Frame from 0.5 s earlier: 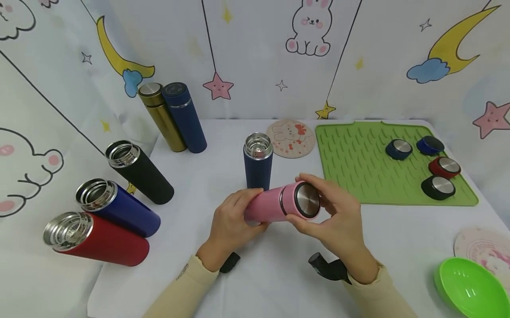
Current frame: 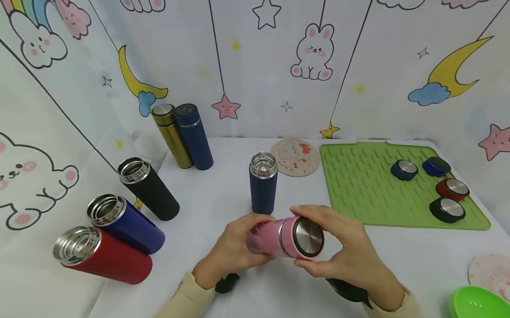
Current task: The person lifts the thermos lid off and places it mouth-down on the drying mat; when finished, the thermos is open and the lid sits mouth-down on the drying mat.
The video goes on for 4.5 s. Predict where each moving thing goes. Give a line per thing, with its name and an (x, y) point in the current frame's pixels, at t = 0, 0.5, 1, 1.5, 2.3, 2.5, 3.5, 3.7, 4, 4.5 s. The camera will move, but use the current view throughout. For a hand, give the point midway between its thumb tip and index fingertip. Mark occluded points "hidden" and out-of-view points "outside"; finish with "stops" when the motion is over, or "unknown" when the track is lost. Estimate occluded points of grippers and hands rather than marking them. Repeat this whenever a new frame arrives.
pink thermos: (273, 238) (279, 229) (275, 236) (270, 234) (260, 213) (260, 212) (261, 207) (261, 205) (263, 203) (262, 208)
pink lid with steel top: (304, 238) (307, 223) (305, 232) (313, 230) (359, 192) (375, 188) (410, 182) (409, 182) (409, 182) (410, 188)
left hand: (275, 239) (275, 230) (278, 238) (276, 238) (264, 220) (262, 217) (262, 213) (262, 212) (263, 210) (225, 191)
right hand: (297, 236) (299, 222) (296, 232) (305, 231) (358, 188) (373, 181) (410, 178) (411, 178) (411, 171) (385, 175)

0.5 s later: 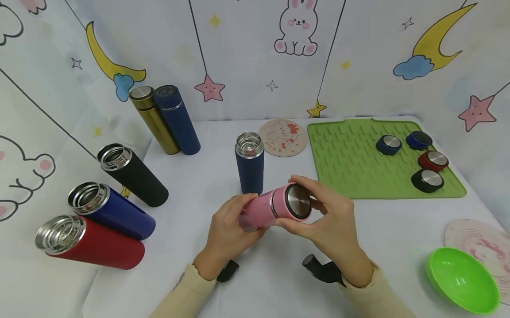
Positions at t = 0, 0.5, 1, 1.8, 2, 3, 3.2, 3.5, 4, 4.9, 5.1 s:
pink thermos: (265, 209) (262, 216) (258, 215) (248, 196) (247, 194) (248, 189) (249, 187) (250, 185) (249, 191) stops
pink lid with steel top: (293, 201) (291, 210) (299, 208) (345, 170) (360, 166) (394, 159) (393, 159) (393, 158) (394, 165) stops
left hand: (263, 211) (267, 219) (265, 219) (252, 203) (250, 200) (250, 196) (251, 195) (251, 193) (212, 176) (180, 125) (180, 125)
right hand: (286, 202) (283, 211) (292, 210) (344, 166) (359, 159) (394, 155) (395, 155) (395, 148) (370, 152) (348, 165) (348, 165)

